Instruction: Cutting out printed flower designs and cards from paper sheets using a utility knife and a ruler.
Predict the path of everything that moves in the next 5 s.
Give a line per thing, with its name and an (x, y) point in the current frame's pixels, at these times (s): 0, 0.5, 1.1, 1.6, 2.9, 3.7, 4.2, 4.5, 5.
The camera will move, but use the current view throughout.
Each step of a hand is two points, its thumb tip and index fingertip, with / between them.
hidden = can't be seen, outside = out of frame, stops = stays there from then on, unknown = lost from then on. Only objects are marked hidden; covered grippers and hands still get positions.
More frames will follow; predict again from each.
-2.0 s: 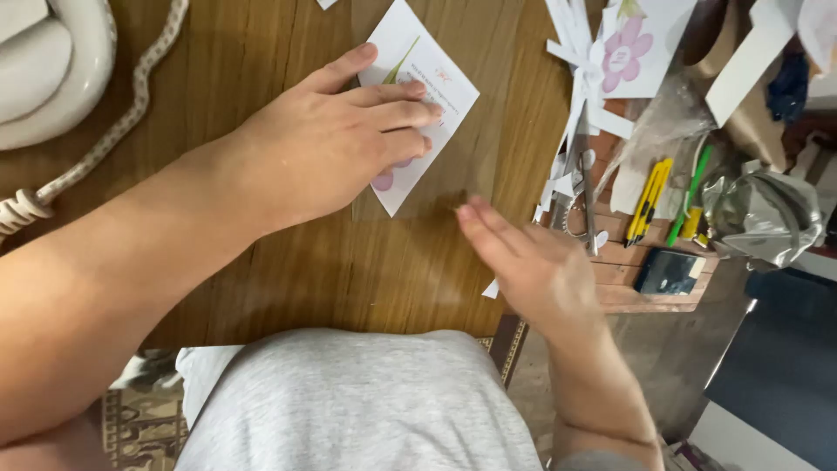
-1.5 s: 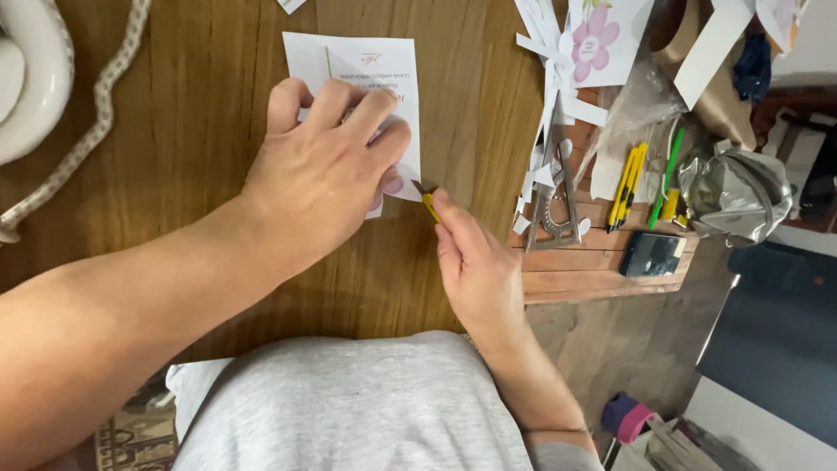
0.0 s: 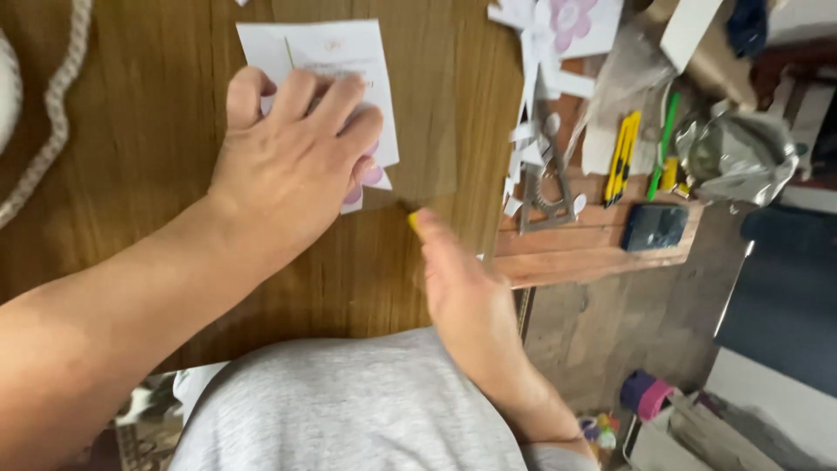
flower card with cut-out petals: (320, 102) (328, 101) (368, 138) stops
yellow utility knife: (416, 222) (508, 183) (569, 181) (678, 185) (494, 181) stops
dark transparent triangular ruler: (547, 183) (547, 183) (548, 174) (613, 172) (415, 149) stops
left hand: (359, 147)/(349, 132) (373, 151)/(354, 108) (397, 223)/(395, 161) (363, 200)/(398, 169) (374, 166)/(412, 138) (361, 179)/(413, 143) stops
right hand: (433, 260)/(423, 217) (505, 197)/(515, 166) (521, 210)/(578, 165) (641, 185)/(659, 185) (453, 184)/(480, 132) (458, 182)/(486, 129) (452, 193)/(486, 130) stops

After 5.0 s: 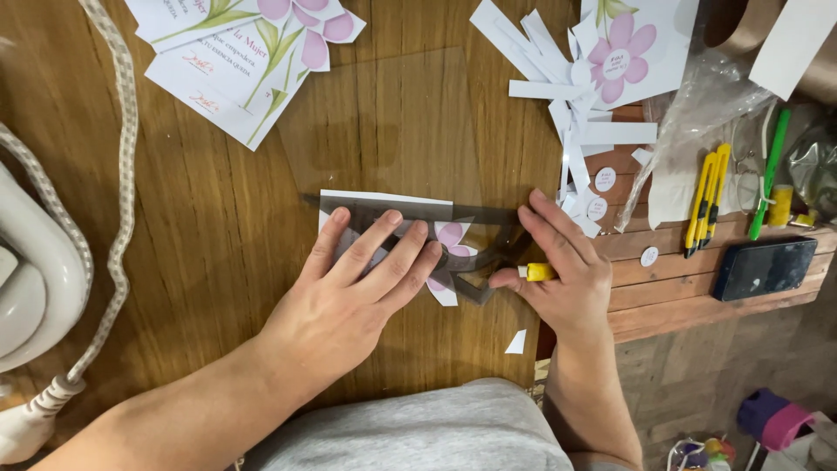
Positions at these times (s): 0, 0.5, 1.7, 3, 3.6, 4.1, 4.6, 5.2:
flower card with cut-out petals: (396, 241) (396, 241) (392, 245) (392, 255) (385, 250) (389, 241) (383, 257) (384, 255)
yellow utility knife: (539, 272) (537, 270) (434, 187) (501, 203) (526, 212) (666, 223) (518, 228) (524, 276)
dark transparent triangular ruler: (438, 239) (437, 239) (429, 245) (437, 250) (451, 225) (575, 196) (463, 247) (443, 241)
thin white paper strip: hidden hidden hidden (470, 197) (510, 154) stops
left hand: (382, 281)/(436, 246) (382, 282)/(439, 246) (390, 290)/(431, 247) (427, 322)/(429, 247) (431, 327)/(439, 273) (426, 347)/(412, 283) (414, 318)/(414, 294) (388, 286)/(430, 245)
right hand: (489, 278)/(525, 212) (490, 272)/(526, 208) (464, 209)/(453, 185) (500, 224)/(478, 174) (485, 284)/(531, 207) (615, 247)/(649, 222) (508, 245)/(530, 228) (490, 279)/(510, 234)

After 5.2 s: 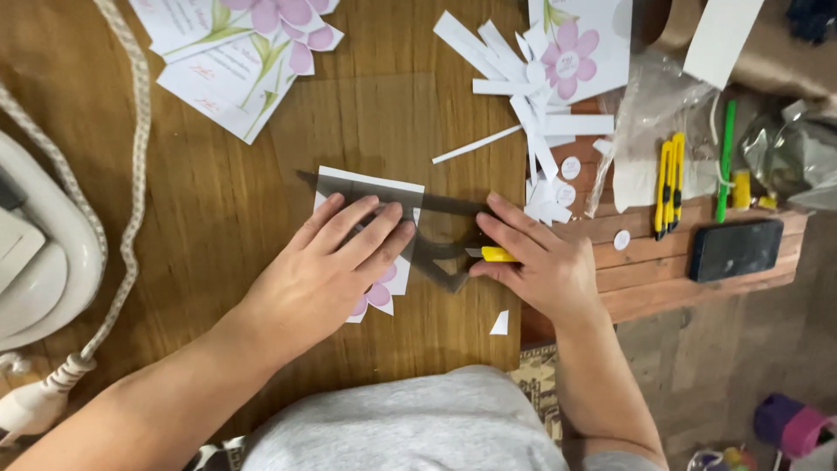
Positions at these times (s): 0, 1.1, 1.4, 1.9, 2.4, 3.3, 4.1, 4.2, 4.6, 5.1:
flower card with cut-out petals: (368, 239) (368, 239) (368, 239) (367, 237) (361, 239) (365, 241) (365, 227) (363, 226) (355, 233) (354, 223)
yellow utility knife: (497, 254) (498, 260) (497, 261) (436, 182) (344, 177) (466, 173) (546, 242) (591, 227) (528, 202) (500, 246)
dark transparent triangular ruler: (421, 225) (417, 226) (417, 225) (413, 230) (411, 240) (422, 246) (468, 225) (517, 187) (452, 238) (429, 241)
left hand: (373, 270)/(408, 227) (367, 286)/(409, 229) (365, 277)/(409, 230) (396, 287)/(405, 224) (390, 284)/(406, 221) (373, 266)/(405, 246) (397, 306)/(390, 244) (401, 322)/(389, 250) (374, 282)/(378, 271) (379, 259)/(399, 246)
right hand: (467, 260)/(481, 216) (463, 275)/(481, 218) (462, 274)/(481, 219) (459, 189)/(450, 178) (405, 201)/(354, 170) (479, 189)/(470, 148) (515, 262)/(537, 240) (555, 244)/(578, 228) (520, 222)/(530, 209) (475, 254)/(477, 221)

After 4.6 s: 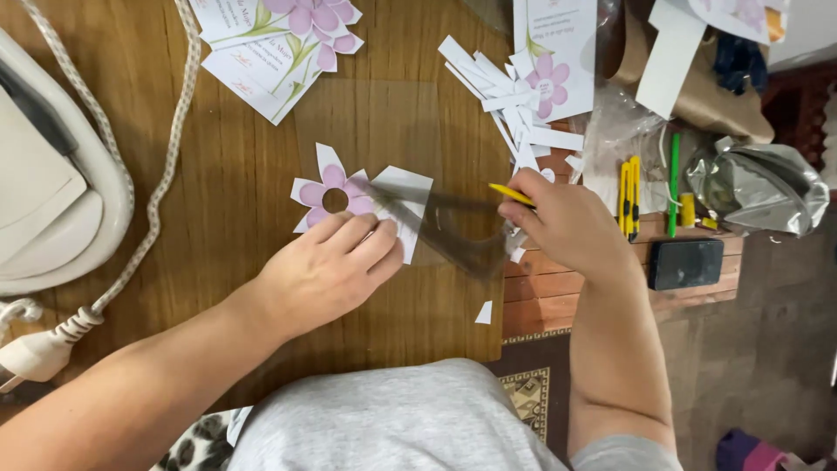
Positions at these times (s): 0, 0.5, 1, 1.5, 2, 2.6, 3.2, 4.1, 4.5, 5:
yellow utility knife: (514, 195) (490, 233) (492, 259) (496, 256) (495, 257) (405, 187) (389, 187) (414, 210) (500, 181) (525, 230)
dark transparent triangular ruler: (447, 225) (430, 220) (430, 222) (428, 221) (428, 219) (423, 225) (422, 229) (429, 230) (442, 232) (466, 226)
left hand: (381, 251)/(384, 244) (385, 233)/(404, 223) (376, 232)/(406, 225) (378, 233)/(408, 223) (375, 233)/(408, 222) (389, 292)/(417, 234) (387, 292)/(415, 231) (387, 272)/(416, 234) (359, 232)/(416, 225) (379, 242)/(368, 155)
right hand: (507, 211)/(516, 201) (468, 239)/(470, 211) (466, 265)/(478, 227) (468, 262)/(480, 224) (467, 264)/(480, 225) (424, 195)/(417, 178) (432, 200)/(400, 179) (426, 217)/(404, 181) (482, 199)/(494, 148) (483, 267)/(526, 246)

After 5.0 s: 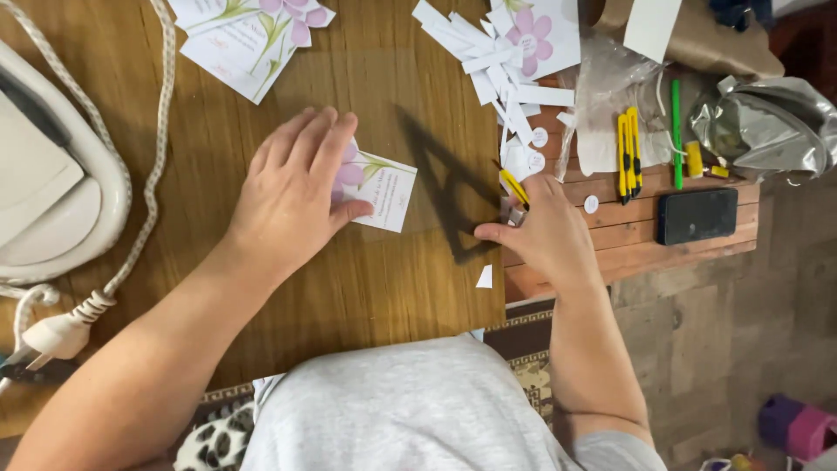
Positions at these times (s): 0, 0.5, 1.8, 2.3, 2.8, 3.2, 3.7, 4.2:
flower card with cut-out petals: (360, 183) (354, 179) (340, 115) outside outside (260, 11) stops
rectangular flower card: (536, 35) (536, 35) (538, 4) outside (429, 121) (355, 143) (338, 140) (328, 137)
yellow utility knife: (515, 188) (559, 194) (600, 41) (650, 24) (530, 69) (448, 109) (394, 163) (369, 155)
dark transparent triangular ruler: (455, 190) (512, 142) (551, 174) stops
left hand: (369, 211)/(346, 121) (354, 214)/(337, 100) (313, 116)/outside outside outside (368, 205)/(360, 131) (350, 215)/(357, 120) (347, 219)/(344, 117)
right hand: (477, 229)/(519, 205) (548, 199)/(558, 213) (562, 65)/(602, 43) (614, 37)/(623, 44) (499, 100)/(509, 85) (437, 126)/(446, 102) (418, 170)/(386, 142) (418, 155)/(369, 158)

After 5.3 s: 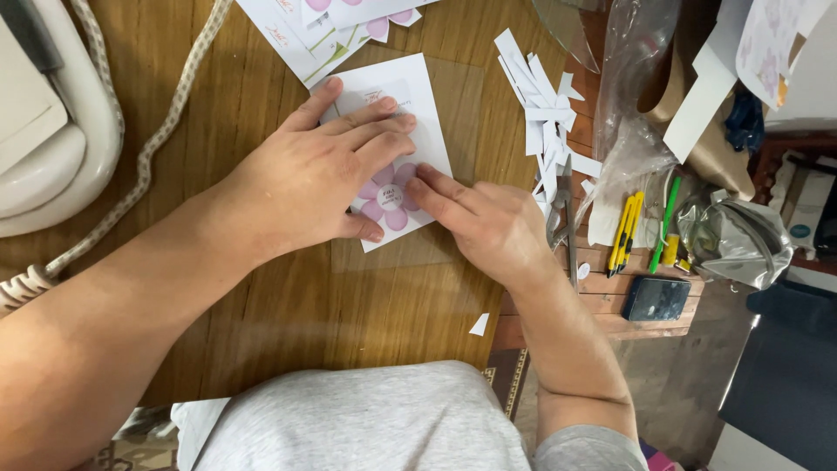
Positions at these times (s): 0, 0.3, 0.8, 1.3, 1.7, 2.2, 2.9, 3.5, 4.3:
yellow utility knife: hidden hidden hidden hidden hidden (411, 192) (412, 196) (424, 199) (428, 199)
left hand: (367, 238)/(402, 144) (368, 236)/(399, 152) (370, 236)/(399, 152) (366, 236)/(397, 153) (366, 233)/(397, 154) (369, 235)/(398, 154) (369, 236)/(401, 154) (399, 233)/(403, 158) (408, 230)/(414, 158)
right hand: (460, 188)/(413, 185) (469, 193)/(410, 181) (470, 199)/(411, 185) (465, 207)/(414, 187) (462, 213)/(413, 192) (457, 219)/(415, 192) (450, 233)/(416, 200) (459, 233)/(428, 199) (466, 233)/(435, 199)

